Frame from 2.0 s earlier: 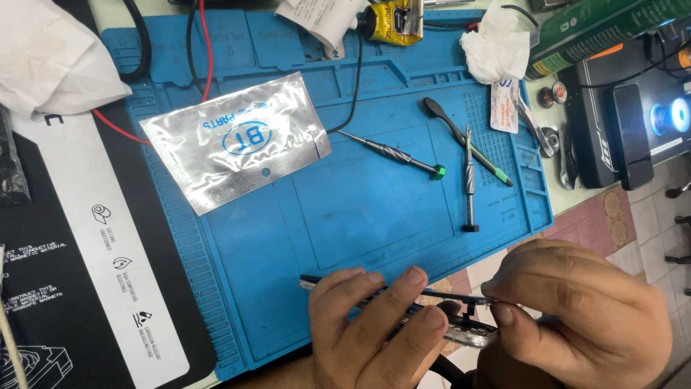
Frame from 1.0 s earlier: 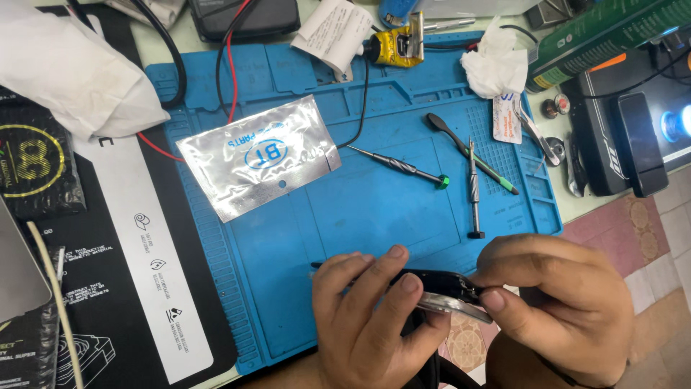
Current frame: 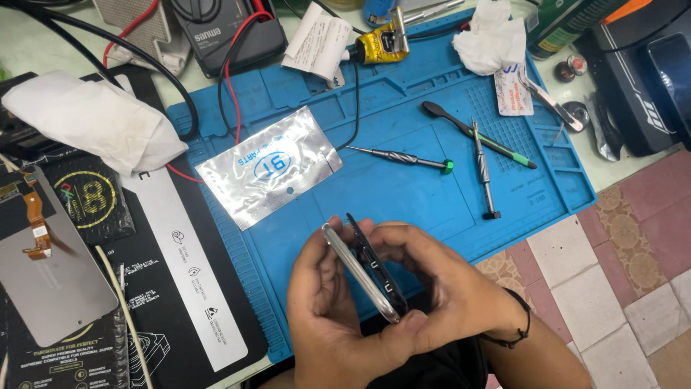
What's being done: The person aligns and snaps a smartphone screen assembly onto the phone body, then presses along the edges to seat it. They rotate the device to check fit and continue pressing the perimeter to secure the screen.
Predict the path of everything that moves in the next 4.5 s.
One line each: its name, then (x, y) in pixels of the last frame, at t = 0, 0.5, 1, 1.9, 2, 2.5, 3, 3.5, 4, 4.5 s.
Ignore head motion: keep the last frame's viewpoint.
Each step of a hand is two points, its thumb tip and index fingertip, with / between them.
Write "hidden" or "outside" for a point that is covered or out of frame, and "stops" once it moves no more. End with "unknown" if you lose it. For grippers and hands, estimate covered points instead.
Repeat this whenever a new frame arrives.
smartphone with black screen and silver frame: (367, 268) (380, 278) (408, 272) (416, 281) (416, 283) (417, 291) (412, 297) (413, 304) (417, 297) (418, 300)
left hand: (410, 321)/(339, 226) (416, 352)/(361, 225) (433, 348)/(388, 230) (436, 362)/(393, 224) (436, 364)/(393, 226) (431, 370)/(398, 234) (426, 372)/(391, 243) (421, 370)/(406, 247) (426, 369)/(403, 240) (427, 372)/(408, 241)
right hand: (401, 345)/(375, 234) (408, 363)/(384, 250) (438, 358)/(412, 243) (441, 345)/(423, 273) (441, 348)/(425, 273) (443, 356)/(428, 277) (440, 355)/(426, 281) (444, 361)/(430, 287) (453, 354)/(435, 281) (447, 355)/(431, 283)

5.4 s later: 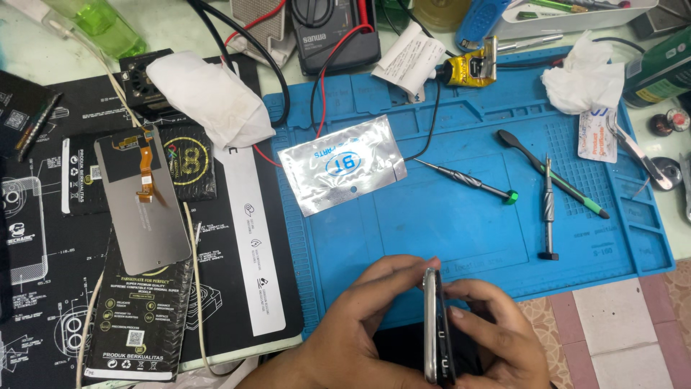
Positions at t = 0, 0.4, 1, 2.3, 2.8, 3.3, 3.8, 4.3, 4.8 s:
smartphone with black screen and silver frame: (437, 326) (432, 327) (428, 328) (409, 294) (381, 279) (383, 303) (378, 297) (369, 285) (368, 284)
left hand: outside/(436, 267) (427, 388)/(433, 263) outside/(430, 275) (426, 365)/(388, 237) (377, 269)/(377, 247) (375, 280)/(379, 255) (371, 274)/(375, 251) (358, 265)/(361, 239) (357, 259)/(362, 240)
right hand: (453, 383)/(452, 313) (449, 386)/(447, 315) (446, 386)/(443, 318) (435, 388)/(426, 291) (404, 312)/(404, 269) (418, 314)/(431, 321) (412, 326)/(430, 334) (411, 330)/(428, 338) (413, 330)/(422, 340)

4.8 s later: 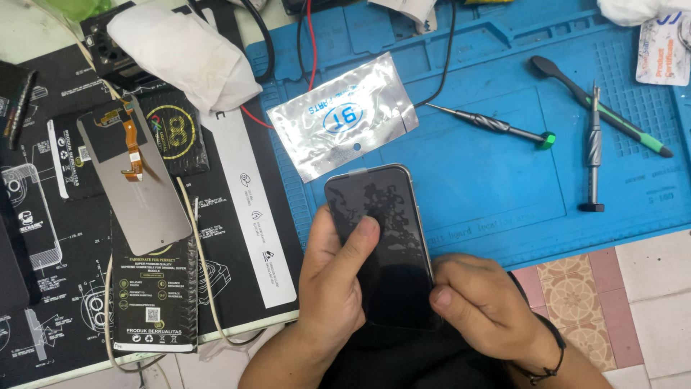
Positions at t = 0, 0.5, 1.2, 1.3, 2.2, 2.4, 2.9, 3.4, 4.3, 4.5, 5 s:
left hand: (368, 223)/(372, 201) (356, 221)/(361, 184) (366, 222)/(372, 192) (367, 223)/(373, 193) (380, 227)/(385, 200) (373, 229)/(377, 200) (372, 226)/(370, 200) (378, 226)/(377, 201) stops
right hand: (434, 293)/(445, 302) (436, 306)/(451, 314) (438, 306)/(462, 316) (437, 307)/(460, 319) (438, 294)/(460, 308) (452, 286)/(448, 262) (432, 268)/(431, 219) (443, 259)/(437, 216) (444, 260)/(437, 218) (443, 259)/(436, 217) (440, 256)/(433, 215)

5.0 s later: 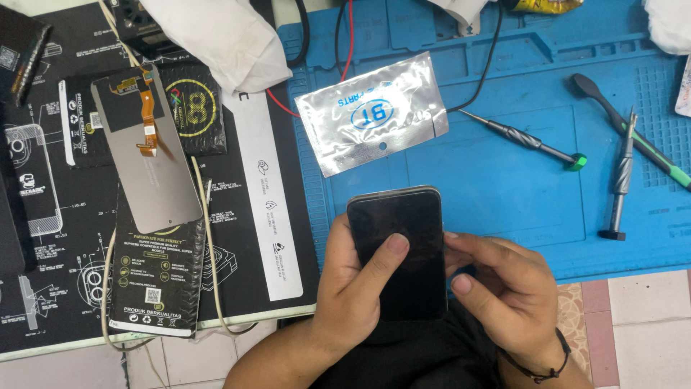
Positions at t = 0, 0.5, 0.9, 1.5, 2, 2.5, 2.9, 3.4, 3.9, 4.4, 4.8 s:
smartphone with black screen and silver frame: (398, 255) (397, 253) (396, 254) (394, 255) (392, 259) (388, 251) (425, 246) (430, 258) (438, 259) (444, 253) (440, 247)
left hand: (396, 244)/(396, 219) (393, 243)/(391, 218) (393, 244)/(390, 219) (390, 244)/(388, 220) (389, 248)/(388, 224) (380, 247)/(363, 201) (408, 313)/(406, 255) (399, 345)/(388, 270) (394, 302)/(400, 215) (384, 289)/(392, 204) (382, 284)/(395, 204)
right hand: (455, 278)/(452, 235) (453, 278)/(450, 234) (452, 277)/(450, 234) (450, 279)/(448, 236) (449, 281)/(448, 239) (416, 315)/(439, 226) (436, 304)/(449, 203) (463, 312)/(436, 225) (469, 303)/(442, 221) (472, 297)/(448, 224) (468, 296)/(444, 216)

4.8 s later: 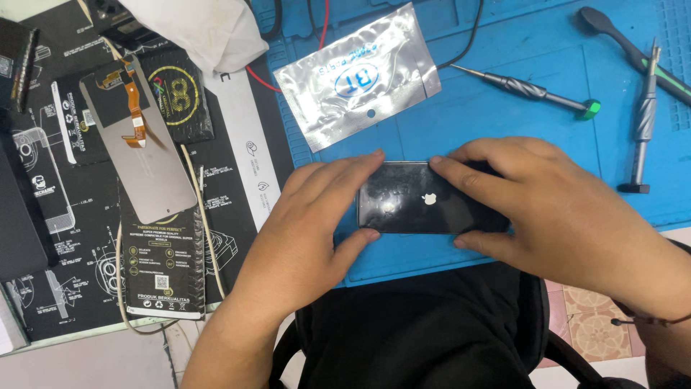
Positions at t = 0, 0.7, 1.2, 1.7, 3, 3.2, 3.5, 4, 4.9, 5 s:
smartphone with black screen and silver frame: (431, 198) (423, 202) (418, 209) (402, 213) (410, 237) (409, 238) (410, 240) (408, 238) (365, 256) (367, 261)
left hand: (373, 239)/(377, 155) (372, 243)/(353, 137) (373, 260)/(334, 149) (418, 295)/(387, 170) (418, 314)/(383, 185) (414, 317)/(384, 186) (415, 323)/(386, 183) (411, 316)/(405, 178) (359, 239)/(354, 199) (360, 242)/(356, 202)
right hand: (466, 247)/(435, 168) (417, 253)/(393, 172) (433, 247)/(419, 172) (427, 282)/(420, 169) (426, 314)/(420, 228) (424, 316)/(418, 230) (424, 321)/(422, 231) (413, 306)/(423, 227) (428, 262)/(429, 251) (419, 270)/(425, 267)

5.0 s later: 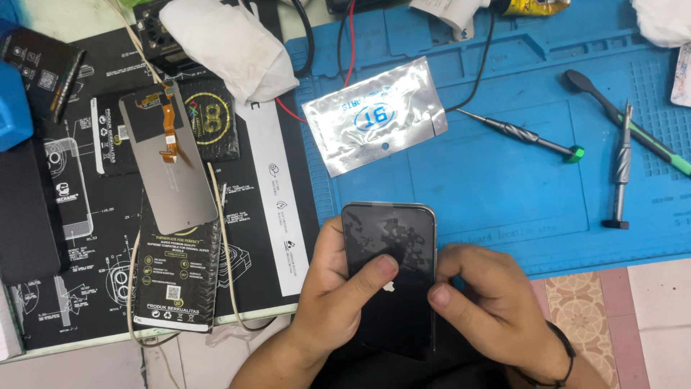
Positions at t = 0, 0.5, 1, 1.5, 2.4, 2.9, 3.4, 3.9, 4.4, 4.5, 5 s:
smartphone with black screen and silver frame: (389, 281) (393, 288) (381, 271) (380, 269) (387, 262) (405, 239) (427, 257) (413, 264) (422, 273) (423, 275) (441, 284)
left hand: (384, 262)/(380, 226) (387, 263)/(386, 228) (375, 243)/(373, 210) (375, 241)/(373, 209) (382, 238)/(377, 206) (362, 238)/(339, 211) (421, 267)/(425, 234) (417, 264)/(413, 228) (427, 281)/(419, 219) (431, 284)/(421, 219) (446, 299)/(444, 234)
right hand: (437, 292)/(441, 289) (434, 302)/(451, 314) (426, 302)/(440, 312) (426, 305)/(442, 314) (435, 305)/(451, 317) (469, 238)/(472, 218) (537, 207)/(484, 207) (449, 300)/(467, 309) (455, 304)/(462, 312) (456, 307)/(457, 309) (486, 286)/(499, 302)

